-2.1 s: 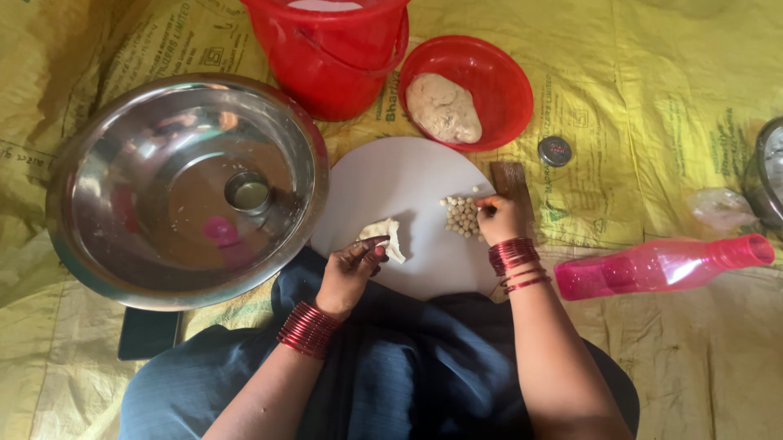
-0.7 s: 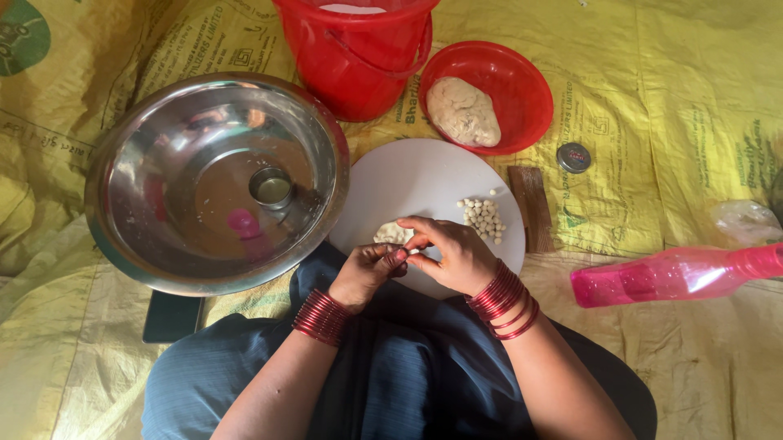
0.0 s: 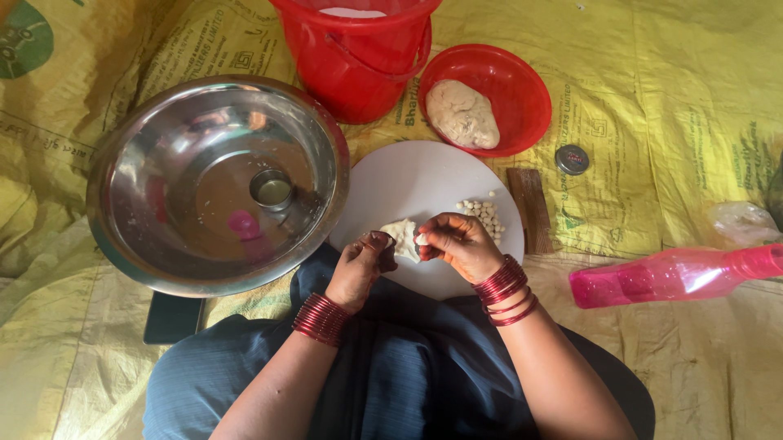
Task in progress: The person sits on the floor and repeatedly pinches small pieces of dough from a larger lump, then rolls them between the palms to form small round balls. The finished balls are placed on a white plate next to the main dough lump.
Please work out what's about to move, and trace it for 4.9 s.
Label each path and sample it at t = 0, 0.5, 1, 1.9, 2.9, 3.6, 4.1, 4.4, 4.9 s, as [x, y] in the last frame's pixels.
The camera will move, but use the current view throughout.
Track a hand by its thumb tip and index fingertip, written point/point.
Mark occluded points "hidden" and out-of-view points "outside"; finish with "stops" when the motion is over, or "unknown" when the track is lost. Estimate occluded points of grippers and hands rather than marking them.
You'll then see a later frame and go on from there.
wooden comb: [530, 210] [530, 210] [530, 210] [533, 198] [542, 191] [540, 191] [535, 188] [517, 196] [517, 196]
tiny dough ball: [421, 240] [449, 212] hidden hidden hidden hidden hidden hidden hidden
left hand: [378, 235]/[393, 243] [381, 239]/[393, 244] [376, 240]/[386, 246] [374, 241]/[384, 247] [380, 244]/[389, 252] [383, 247]/[392, 252] [391, 253]/[396, 254] [389, 250]/[401, 249] [392, 257]/[398, 252]
right hand: [431, 235]/[424, 235] [452, 208]/[443, 206] [511, 204]/[512, 201] [533, 249]/[526, 241] [526, 242]/[526, 234] [536, 198]/[533, 206] [526, 212]/[537, 217] [505, 201]/[516, 182] [398, 263]/[392, 240]

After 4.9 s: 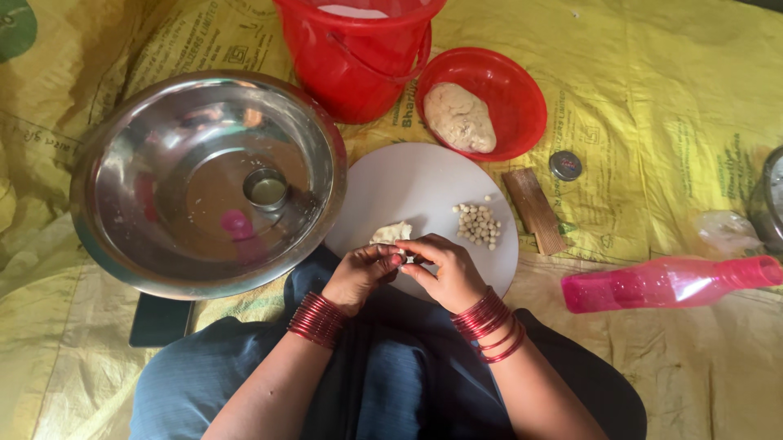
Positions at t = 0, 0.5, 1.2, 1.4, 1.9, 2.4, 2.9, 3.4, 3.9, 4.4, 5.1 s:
left hand: [394, 258]/[399, 254] [395, 256]/[407, 257] [397, 255]/[407, 259] [402, 267]/[411, 274] [399, 259]/[408, 260] [392, 255]/[404, 256] [393, 252]/[399, 254] [394, 252]/[405, 253] [391, 253]/[401, 254] [393, 254]/[399, 256] [405, 267]/[405, 271]
right hand: [403, 265]/[397, 241] [402, 262]/[400, 248] [403, 266]/[399, 249] [408, 278]/[404, 258] [405, 264]/[410, 250] [403, 267]/[405, 244] [402, 267]/[404, 243] [400, 265]/[402, 248] [401, 259]/[405, 246] [401, 265]/[401, 248] [414, 268]/[419, 261]

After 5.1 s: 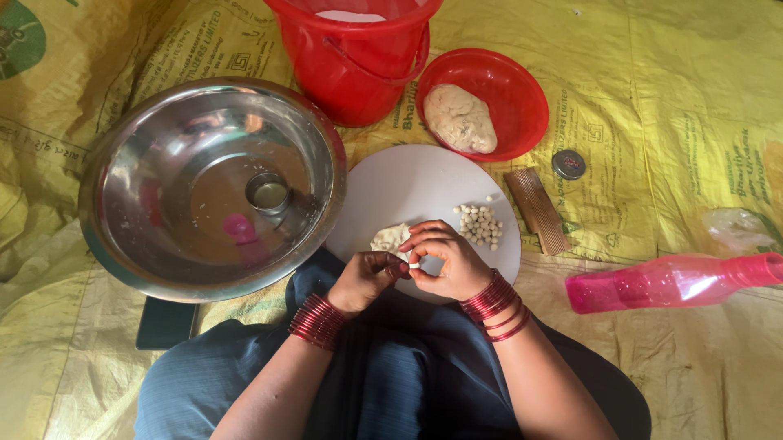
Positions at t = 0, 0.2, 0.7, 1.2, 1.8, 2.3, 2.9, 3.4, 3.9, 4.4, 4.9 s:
small dough lump: [390, 238] [390, 238] [390, 238] [390, 238] [389, 241] [410, 282] [394, 238] [393, 234] [395, 269] stops
tiny dough ball: [414, 264] [441, 247] [485, 220] hidden hidden hidden hidden hidden hidden hidden hidden
left hand: [404, 269]/[405, 274] [387, 253]/[396, 258] [387, 256]/[391, 256] [386, 255]/[390, 251] [388, 259]/[377, 239] [393, 264]/[395, 253] [382, 254]/[381, 238] [386, 258]/[388, 245] [406, 273]/[409, 260] [394, 257]/[399, 250] [394, 259]/[388, 239]
right hand: [412, 271]/[417, 264] [439, 234]/[440, 224] [490, 217]/[485, 212] [417, 250]/[430, 250] [402, 262]/[404, 246] [420, 269]/[416, 266] [420, 262]/[413, 261] [408, 261]/[404, 261] [410, 257]/[401, 259] [407, 240]/[404, 237] [403, 252]/[394, 249]

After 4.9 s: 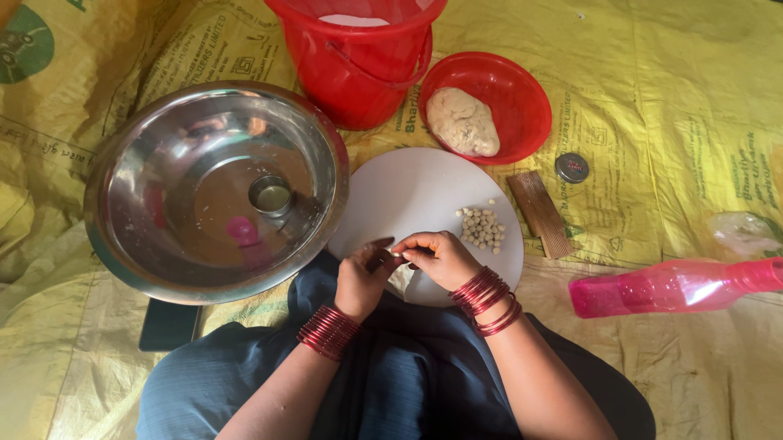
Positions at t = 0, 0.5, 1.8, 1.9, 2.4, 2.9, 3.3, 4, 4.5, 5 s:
tiny dough ball: hidden hidden [390, 246] [390, 247] [393, 249] [394, 250] [397, 253] [401, 255] [405, 257] [438, 222]
left hand: [396, 262]/[390, 242] [393, 260]/[390, 253] [389, 253]/[392, 248] [389, 252]/[390, 247] [391, 258]/[391, 243] [394, 259]/[396, 251] [389, 257]/[402, 260] [379, 251]/[398, 250] [389, 258]/[395, 259] [386, 257]/[388, 261]
right hand: [405, 255]/[396, 252] [399, 255]/[400, 253] [401, 250]/[396, 242] [399, 251]/[394, 243] [401, 253]/[396, 246] [409, 255]/[406, 246] [400, 262]/[396, 249] [398, 261]/[399, 248] [399, 263]/[397, 250] [434, 230]/[439, 224]

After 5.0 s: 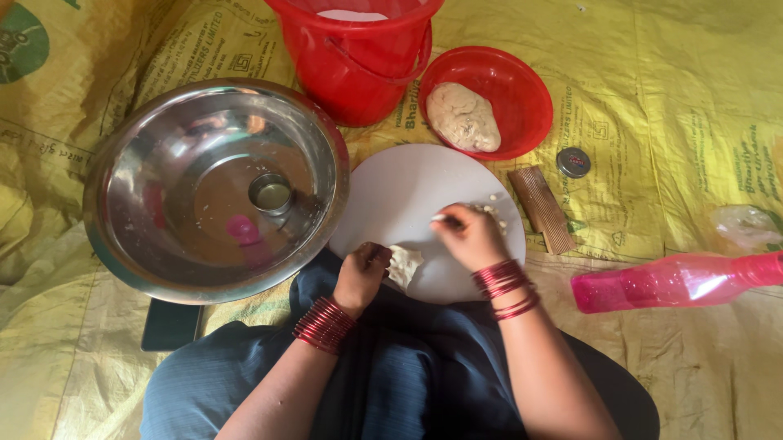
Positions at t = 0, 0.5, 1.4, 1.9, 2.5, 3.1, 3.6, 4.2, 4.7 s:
small dough lump: [403, 264] [403, 264] [396, 251] [392, 252] [369, 235] [362, 239] stops
tiny dough ball: [438, 218] [497, 220] [515, 222] stops
tiny dough ball: hidden hidden hidden hidden [394, 287] [396, 241] stops
left hand: [387, 253]/[389, 257] [389, 254]/[391, 251] [395, 269]/[383, 230] [395, 267]/[376, 229] [368, 246]/[368, 227] [390, 250]/[390, 245] [390, 251]/[390, 245] [389, 247]/[393, 235] [391, 251]/[395, 241]
right hand: [435, 226]/[439, 219] [496, 221]/[495, 218] [412, 265]/[416, 250] [403, 253]/[400, 243] [402, 278]/[400, 272] [408, 243]/[399, 233] [399, 256]/[399, 245] [396, 249]/[401, 239] [405, 248]/[400, 243]

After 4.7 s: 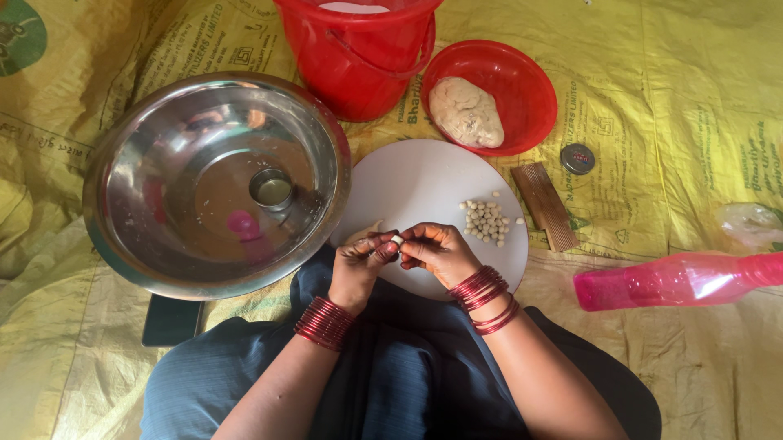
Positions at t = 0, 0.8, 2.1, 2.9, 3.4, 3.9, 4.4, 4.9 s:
small dough lump: [362, 235] [362, 235] [362, 235] [362, 235] [362, 235] [377, 246] [388, 241] [388, 250]
tiny dough ball: [396, 241] [404, 248] [466, 207] hidden hidden hidden hidden hidden
left hand: [393, 247]/[398, 238] [391, 248]/[404, 253] [381, 244]/[387, 250] [378, 247]/[378, 237] [353, 229]/[348, 222] [362, 234]/[355, 232] [386, 268]/[373, 225] [394, 285]/[379, 232]
right hand: [408, 245]/[403, 240] [406, 254]/[404, 217] [472, 207]/[475, 201] [526, 220]/[523, 204] [527, 222]/[524, 207] [382, 273]/[383, 247] [400, 258]/[401, 252] [409, 272]/[404, 273]

